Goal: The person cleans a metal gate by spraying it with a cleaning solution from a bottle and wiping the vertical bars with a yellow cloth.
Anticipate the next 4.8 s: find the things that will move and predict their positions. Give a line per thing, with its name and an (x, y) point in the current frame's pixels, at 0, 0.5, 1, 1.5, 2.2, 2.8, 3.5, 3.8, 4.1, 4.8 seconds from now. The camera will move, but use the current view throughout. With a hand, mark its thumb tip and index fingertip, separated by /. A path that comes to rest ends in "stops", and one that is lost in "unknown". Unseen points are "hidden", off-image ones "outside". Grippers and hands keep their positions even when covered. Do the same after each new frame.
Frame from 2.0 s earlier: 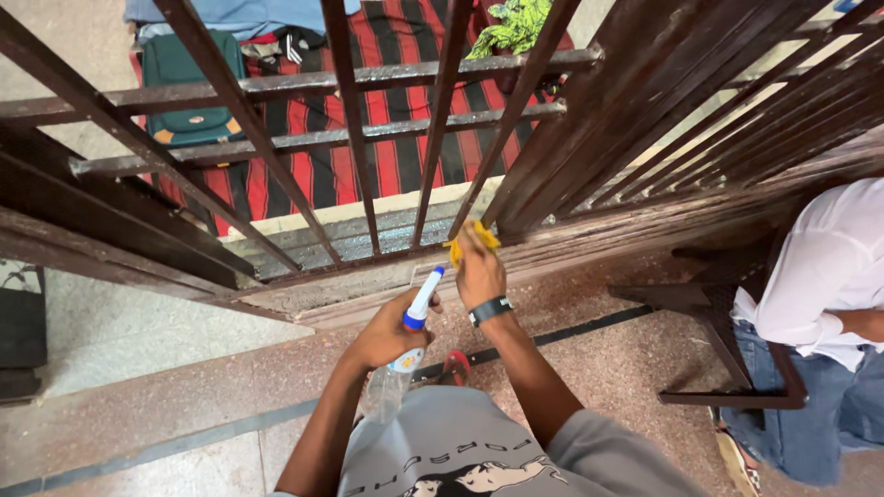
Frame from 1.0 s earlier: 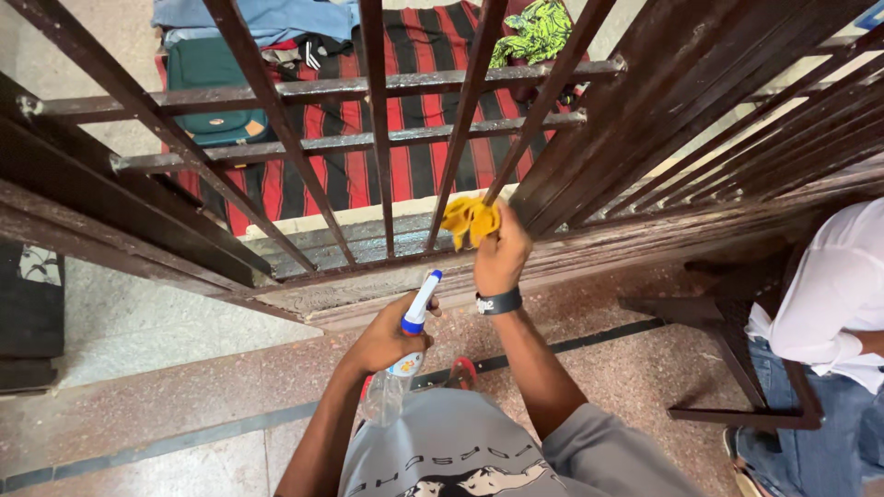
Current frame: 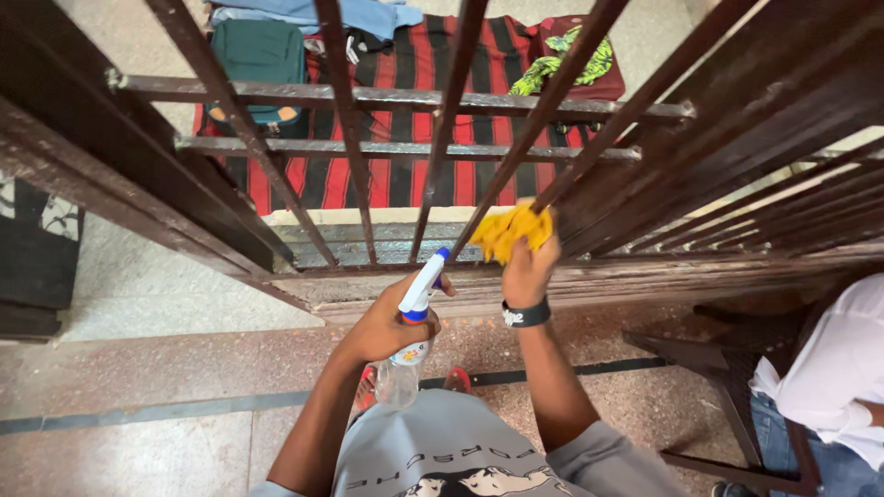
clear spray bottle with white and blue trigger: (410, 330) (406, 330) (404, 329) (396, 287) (380, 304) (382, 312) (381, 315) (382, 318) (389, 320) (380, 326)
yellow cloth: (512, 231) (542, 212) (510, 243) (532, 220) (529, 214) (540, 203) (535, 199) (509, 241) (475, 191) (492, 170)
left hand: (430, 334)/(446, 296) (426, 331)/(442, 284) (425, 334)/(445, 288) (426, 301)/(453, 221) (409, 306)/(415, 245) (408, 315)/(417, 254) (408, 315)/(414, 259) (407, 323)/(415, 265) (414, 325)/(425, 270) (406, 329)/(413, 270)
right hand: (519, 229)/(528, 203) (561, 212)/(564, 182) (518, 236)/(518, 221) (544, 216)/(548, 192) (539, 215)/(551, 190) (553, 210)/(569, 175) (539, 202)/(560, 177) (512, 249)/(528, 226) (489, 202)/(493, 176) (513, 180)/(503, 165)

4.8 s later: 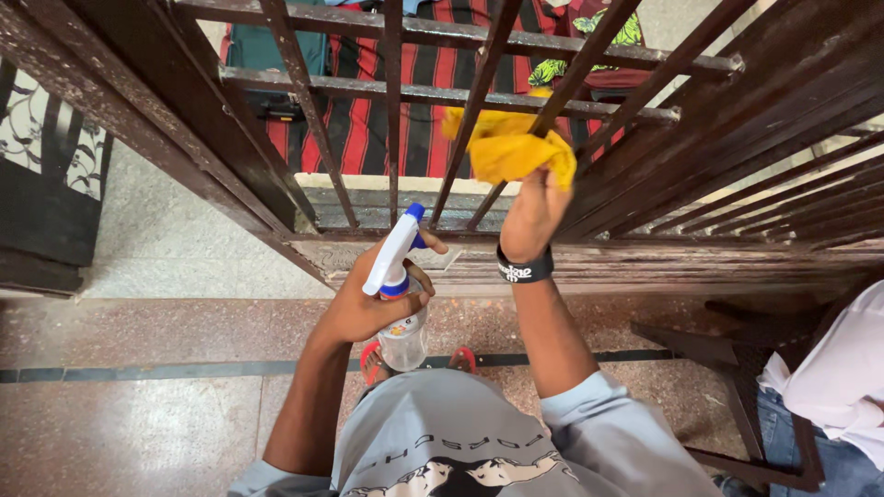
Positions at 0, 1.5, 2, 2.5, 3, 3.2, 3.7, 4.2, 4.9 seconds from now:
yellow cloth: (514, 149) (545, 161) (508, 140) (483, 197) (463, 216) (478, 184) (459, 221) (476, 195) (481, 205)
right hand: (535, 160)/(525, 145) (562, 155)/(572, 140) (536, 136)/(527, 119) (495, 186)/(489, 170) (480, 207)/(472, 192) (496, 184)/(486, 158) (477, 219)/(470, 204) (490, 192)/(495, 178) (493, 209)/(508, 187)

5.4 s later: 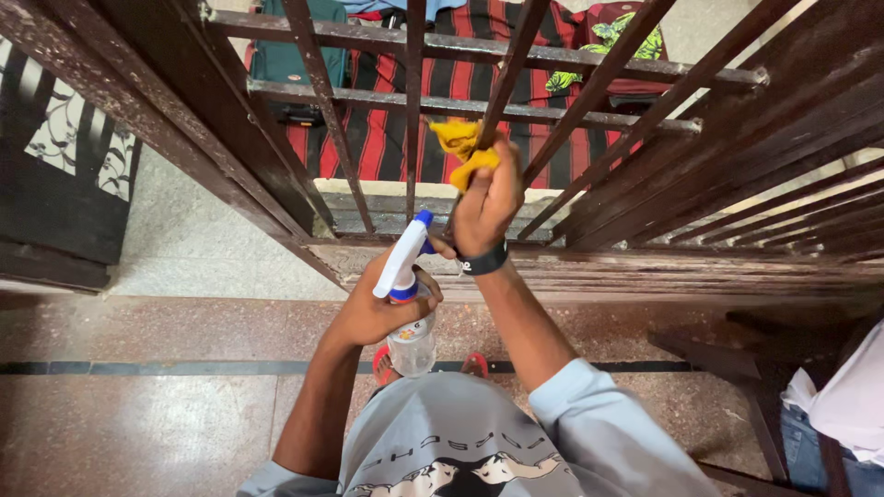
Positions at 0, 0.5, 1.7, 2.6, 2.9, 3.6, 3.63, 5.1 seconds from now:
clear spray bottle with white and blue trigger: (406, 300) (399, 301) (382, 295) (365, 291) (356, 295) (377, 307) (378, 309) (319, 291)
yellow cloth: (464, 149) (459, 211) (483, 227) (425, 218) (434, 174) (442, 152) (441, 151) (390, 143)
left hand: (431, 306)/(439, 252) (422, 305)/(431, 253) (404, 298)/(414, 244) (385, 300)/(404, 249) (380, 309)/(402, 252) (401, 314)/(411, 260) (402, 315)/(412, 261) (346, 296)/(355, 246)
right hand: (484, 164)/(493, 137) (462, 199)/(454, 192) (474, 237)/(475, 225) (431, 222)/(426, 210) (457, 180)/(447, 160) (455, 153)/(446, 133) (453, 156)/(446, 135) (397, 145)/(391, 144)

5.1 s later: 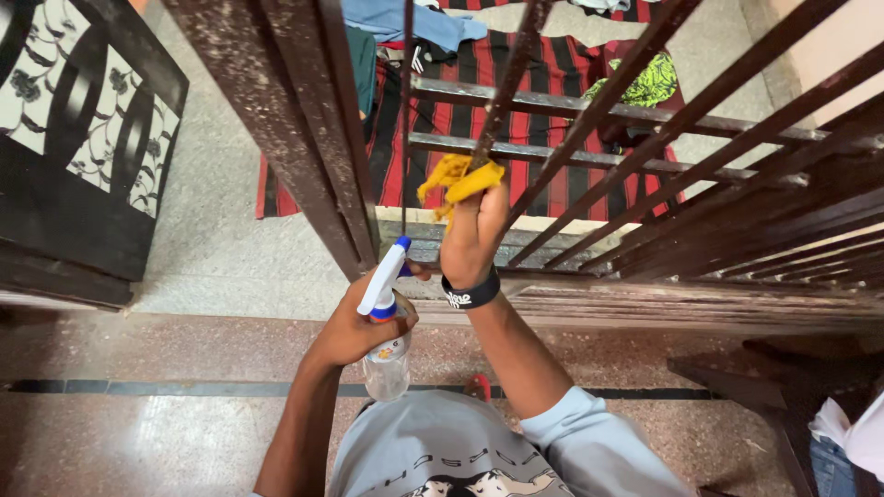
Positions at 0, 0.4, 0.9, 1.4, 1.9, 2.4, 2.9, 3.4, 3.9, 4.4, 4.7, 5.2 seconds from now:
clear spray bottle with white and blue trigger: (384, 320) (382, 326) (384, 331) (378, 333) (347, 325) (344, 323) (336, 322) (338, 323) (341, 327) (341, 327) (347, 331) (351, 332)
yellow cloth: (460, 181) (449, 243) (450, 241) (493, 210) (424, 178) (404, 211) (411, 246) (399, 266) (408, 247) (401, 240) (407, 236) (452, 252)
left hand: (410, 325)/(418, 277) (407, 329)/(415, 279) (410, 335)/(417, 282) (401, 338)/(409, 283) (371, 328)/(378, 272) (368, 327)/(376, 276) (363, 326)/(369, 276) (363, 326)/(368, 275) (367, 332)/(374, 282) (366, 333)/(375, 284) (370, 337)/(380, 287) (376, 337)/(385, 286)
right hand: (469, 183)/(460, 181) (453, 244)/(446, 231) (459, 242)/(454, 233) (488, 237)/(515, 202) (427, 185)/(421, 152) (409, 222)/(424, 180) (388, 252)/(400, 230) (414, 284)/(410, 249) (421, 277)/(410, 239) (420, 282)/(409, 235) (411, 265)/(414, 218) (462, 272)/(465, 239)

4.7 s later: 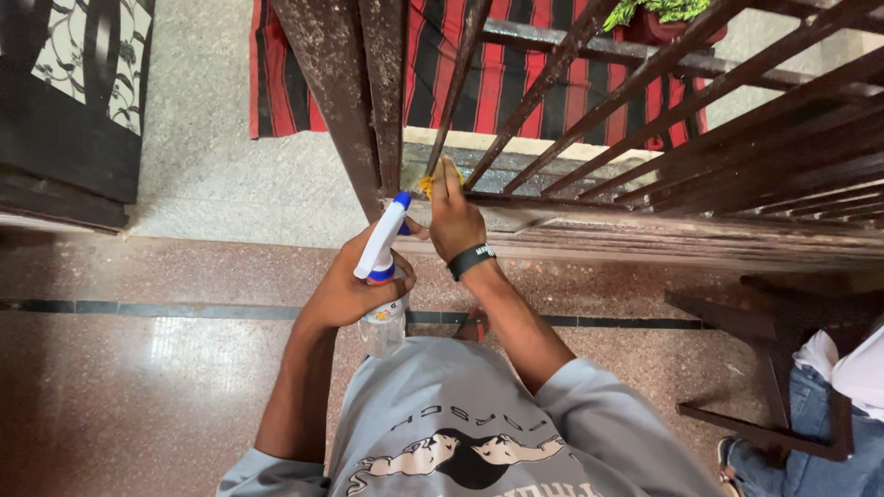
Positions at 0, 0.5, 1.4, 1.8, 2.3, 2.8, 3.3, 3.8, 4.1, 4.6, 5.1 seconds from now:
clear spray bottle with white and blue trigger: (383, 282) (387, 283) (405, 284) (409, 285) (408, 285) (425, 283) (425, 279) (432, 279) stops
yellow cloth: (432, 181) (482, 198) (467, 173) (459, 178) (514, 200) (495, 178) (507, 189) (493, 173) (500, 175) (505, 184) (509, 194)
left hand: (408, 288)/(416, 235) (412, 288)/(420, 235) (428, 290)/(442, 239) (427, 293)/(445, 238) (434, 290)/(445, 240) (448, 290)/(462, 238) (446, 288)/(461, 235) (453, 287)/(471, 235) stops
right hand: (436, 212)/(440, 161) (491, 220)/(498, 184) (466, 201)/(463, 169) (469, 217)/(465, 170) (512, 218)/(519, 180) (498, 209)/(494, 167) (511, 209)/(516, 177) (506, 204)/(503, 172) (511, 208)/(504, 174) (505, 220)/(503, 184) (510, 238)/(505, 198)

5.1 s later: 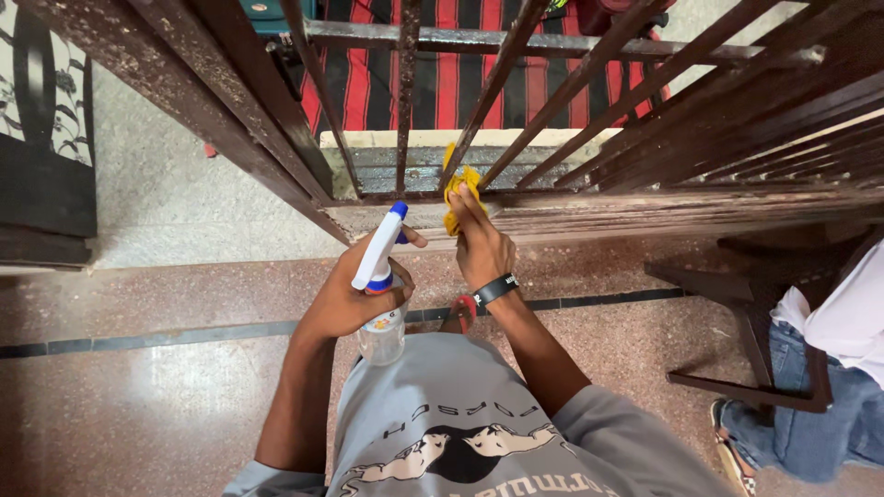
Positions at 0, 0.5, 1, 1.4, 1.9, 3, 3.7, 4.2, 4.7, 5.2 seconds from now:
clear spray bottle with white and blue trigger: (380, 291) (383, 291) (388, 290) (389, 289) (392, 286) (427, 280) (421, 258) (417, 267) (429, 263) (439, 267)
yellow cloth: (460, 188) (447, 188) (483, 188) (481, 191) (485, 191) (498, 180) (518, 179) (505, 161) (496, 161) (489, 172)
left hand: (404, 297)/(415, 240) (405, 298)/(414, 243) (410, 299)/(425, 244) (414, 297)/(427, 244) (417, 294)/(429, 241) (447, 286)/(460, 234) (440, 270)/(462, 219) (430, 279)/(458, 228) (445, 275)/(467, 222) (455, 278)/(474, 224)
right hand: (468, 232)/(455, 193) (461, 209)/(453, 183) (496, 203)/(492, 167) (497, 217)/(486, 177) (496, 218)/(486, 175) (518, 193)/(513, 159) (487, 201)/(536, 172) (499, 191)/(511, 156) (500, 214)/(497, 172) (498, 207)/(491, 173)

